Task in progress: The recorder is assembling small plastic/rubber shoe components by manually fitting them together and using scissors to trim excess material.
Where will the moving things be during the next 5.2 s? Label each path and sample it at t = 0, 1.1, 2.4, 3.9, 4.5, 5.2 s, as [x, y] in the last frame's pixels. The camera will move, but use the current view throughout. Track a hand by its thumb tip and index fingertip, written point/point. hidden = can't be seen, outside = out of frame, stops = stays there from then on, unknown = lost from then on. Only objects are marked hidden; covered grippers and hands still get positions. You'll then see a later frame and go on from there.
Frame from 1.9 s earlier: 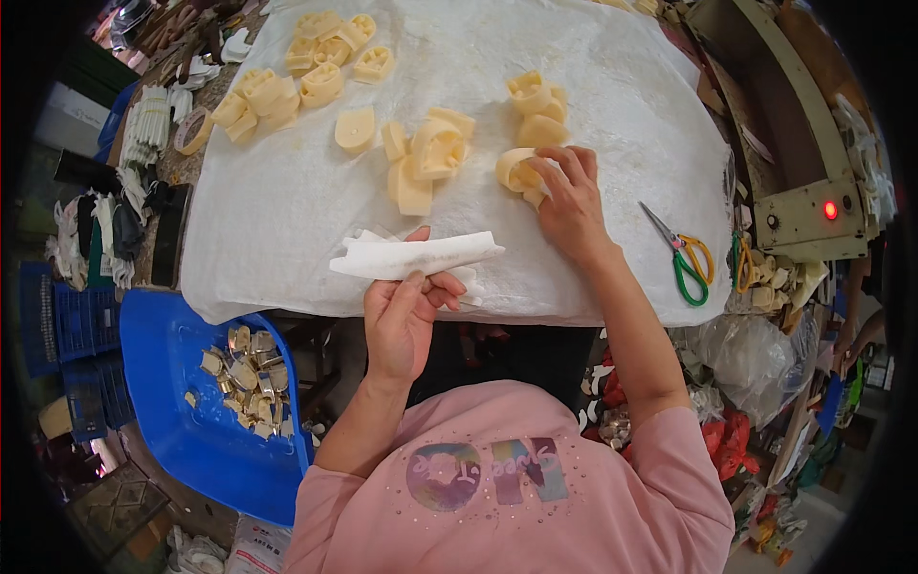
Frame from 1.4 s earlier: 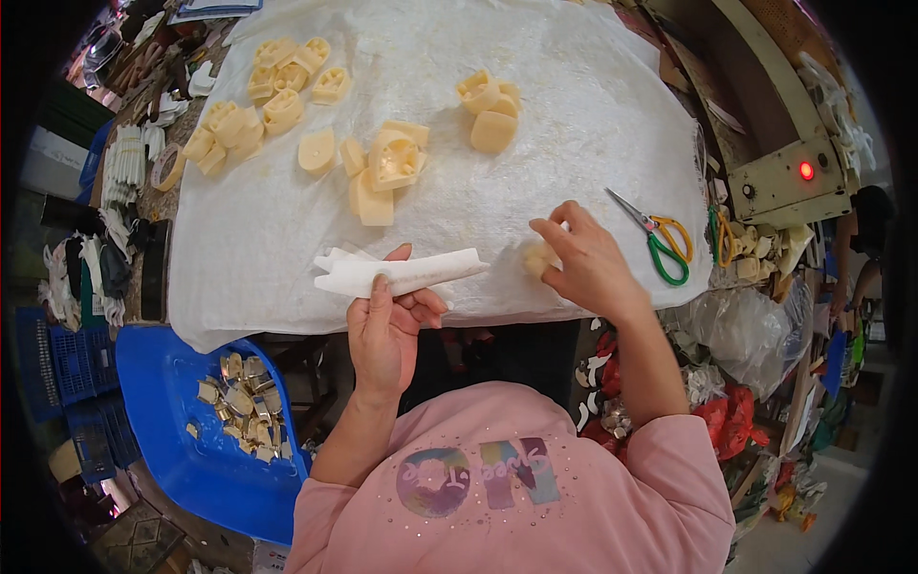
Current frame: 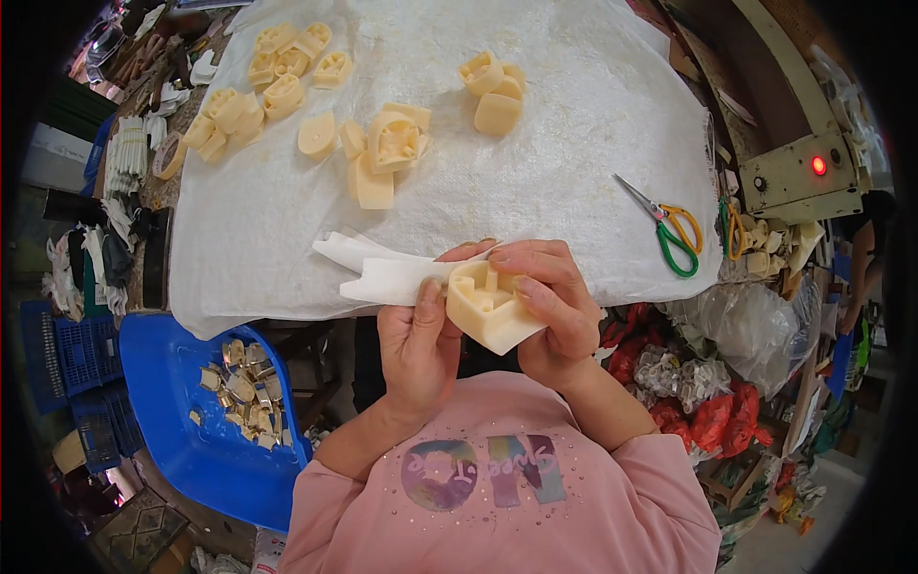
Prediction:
cream plastic heel block: [492, 304] [477, 289] [483, 313] [472, 322] [479, 324] [470, 324]
white-backed gold wrapping strip: [402, 283] [441, 288] [465, 301] [460, 303] [464, 343] [458, 309]
left hand: [427, 279]/[469, 242] [429, 293]/[441, 276] [463, 309]/[494, 301] [443, 312]/[446, 312] [445, 304]/[449, 304] [446, 310]/[449, 316]
right hand: [508, 296]/[513, 288] [510, 319]/[478, 298] [497, 331]/[484, 320] [502, 333]/[486, 310] [511, 332]/[492, 313] [505, 340]/[490, 328]

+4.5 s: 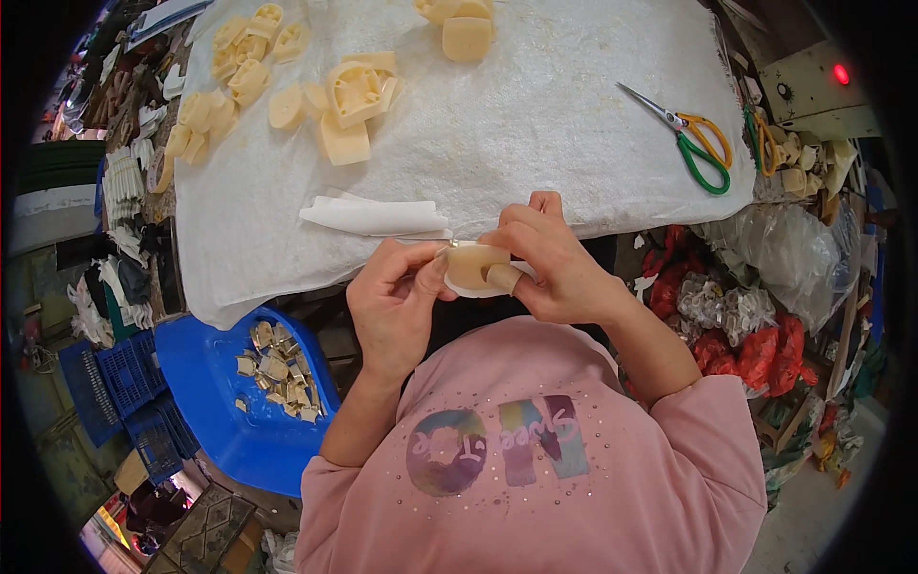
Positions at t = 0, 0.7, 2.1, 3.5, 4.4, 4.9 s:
cream plastic heel block: [475, 267] [466, 268] [488, 280] [444, 247] [473, 246] [484, 244]
white-backed gold wrapping strip: [465, 290] [455, 253] [480, 302] [477, 201] [456, 231] [472, 225]
left hand: [435, 250]/[441, 249] [440, 256]/[447, 262] [470, 258]/[452, 282] [448, 266]/[441, 263] [474, 273]/[479, 262] [477, 265]/[481, 258]
right hand: [520, 271]/[492, 253] [515, 281]/[493, 269] [525, 279]/[502, 272] [539, 252]/[538, 211] [508, 254]/[492, 218] [511, 259]/[499, 227]

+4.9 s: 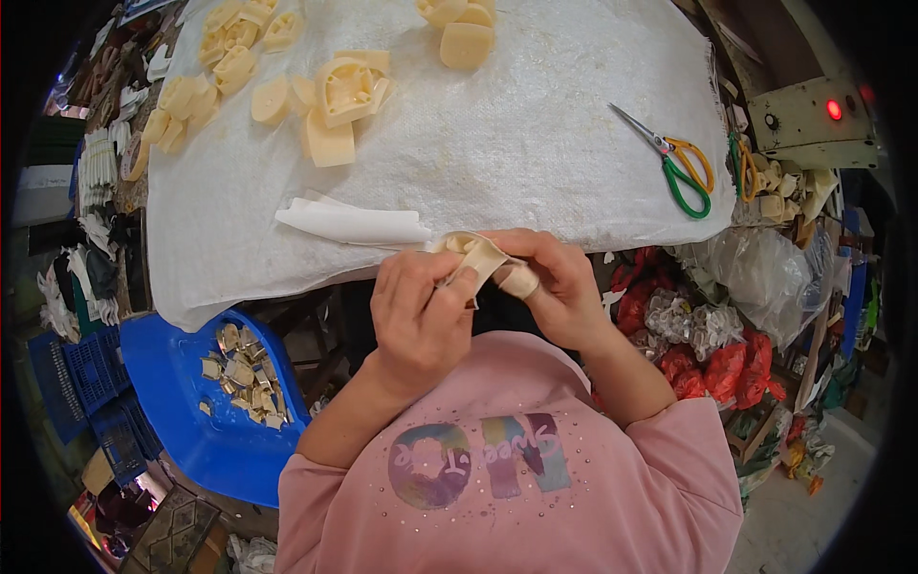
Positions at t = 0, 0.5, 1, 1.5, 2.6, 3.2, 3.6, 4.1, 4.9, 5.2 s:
cream plastic heel block: [470, 260] [480, 277] [468, 255] [495, 279] [493, 276] [484, 263] [497, 259] [461, 276] [451, 281] [457, 287]
white-backed gold wrapping strip: [459, 240] [501, 232] [473, 235] [496, 252] [467, 259] [495, 280] [467, 292] [434, 269] [464, 247] [460, 248]
left hand: [461, 280]/[468, 274] [468, 294]/[475, 286] [457, 281]/[466, 269] [482, 296]/[486, 301] [483, 272]/[477, 257] [482, 281]/[480, 266] [473, 325]/[463, 230] [421, 247]/[458, 204] [423, 259]/[445, 210] [361, 253]/[438, 191]
right hand: [497, 276]/[486, 243] [530, 217]/[511, 217] [514, 260]/[480, 242] [504, 295]/[472, 225] [504, 251]/[503, 251] [511, 279]/[484, 212] [498, 297]/[521, 182] [469, 310]/[492, 215] [453, 315]/[470, 221] [484, 256]/[470, 209]

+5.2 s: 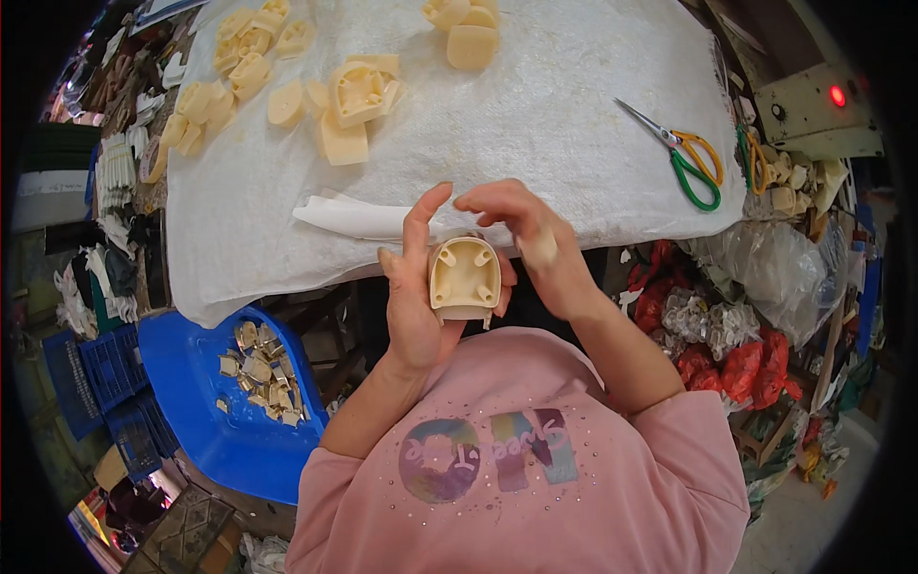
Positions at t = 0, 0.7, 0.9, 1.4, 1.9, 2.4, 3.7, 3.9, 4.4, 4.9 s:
cream plastic heel block: [465, 277] [467, 272] [457, 263] [462, 259] [470, 259] [479, 274] [484, 272] [476, 269] [483, 256] [476, 240]
white-backed gold wrapping strip: [468, 240] [461, 236] [453, 224] [455, 223] [457, 230] [456, 255] [476, 299] [477, 296] [490, 285] [486, 207]
left hand: [372, 244]/[446, 187] [447, 231]/[451, 192] [428, 227]/[444, 187] [417, 235]/[449, 197] [449, 236]/[457, 190] [478, 272]/[459, 197] [483, 288]/[481, 226] [492, 284]/[476, 224] [494, 268]/[476, 215] [489, 258]/[474, 218]
right hand: [491, 246]/[476, 202] [469, 252]/[449, 211] [472, 255]/[457, 196] [480, 233]/[455, 206] [485, 237]/[465, 212] [489, 236]/[469, 230] [502, 231]/[494, 238] [491, 231]/[489, 232] [506, 214]/[482, 208] [491, 242]/[480, 188]

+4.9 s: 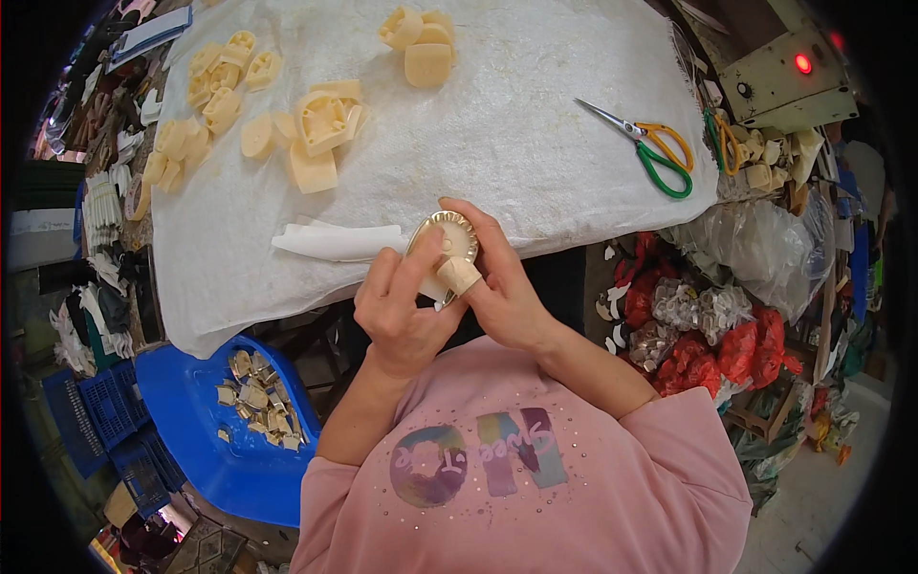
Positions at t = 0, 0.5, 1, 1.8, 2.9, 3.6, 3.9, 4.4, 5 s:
cream plastic heel block: [446, 254] [469, 240] [466, 259] [471, 266] [518, 213] stops
white-backed gold wrapping strip: [453, 221] [466, 221] [471, 289] [476, 292] [516, 234] [519, 238] [518, 239] [513, 241] [510, 240]
scissors with green and orange handles: [644, 141] [644, 141] [644, 141] [644, 141] [638, 137] [606, 136] [610, 125] [595, 109] [567, 112]
left hand: [459, 271]/[439, 234] [442, 273]/[452, 232] [446, 283]/[428, 233] [492, 293]/[460, 228] [518, 253]/[497, 183] [525, 247]/[514, 196] stops
right hand: [458, 256]/[442, 204] [493, 217]/[473, 201] [491, 218]/[471, 215] [492, 227]/[477, 228] [633, 161]/[645, 127] [577, 157]/[559, 115] [590, 141]/[569, 111] [569, 136]/[553, 111] [535, 148]/[525, 134]

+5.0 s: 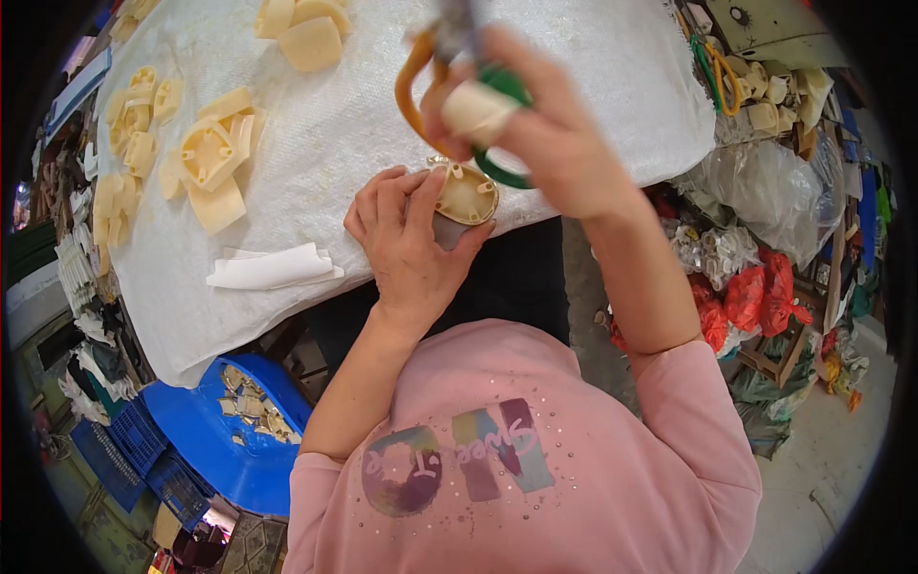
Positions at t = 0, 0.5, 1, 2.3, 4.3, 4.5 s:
cream plastic heel block: [465, 194] [464, 194] [469, 191] [365, 249] [286, 246] [276, 257]
white-backed gold wrapping strip: [455, 227] [453, 228] [461, 226] [337, 286] [300, 259] [286, 273]
scissors with green and orange handles: [459, 69] [495, 83] [542, 97] [594, 65] [587, 69] [581, 68]
left hand: [474, 226]/[447, 175] [472, 223]/[448, 173] [478, 221]/[450, 169] [318, 299]/[368, 194] [273, 256]/[300, 267] [266, 265]/[284, 278]
right hand: [442, 122]/[433, 102] [482, 133]/[466, 108] [539, 120]/[517, 93] [588, 91]/[608, 50] [598, 96]/[605, 60] [595, 93]/[605, 58]

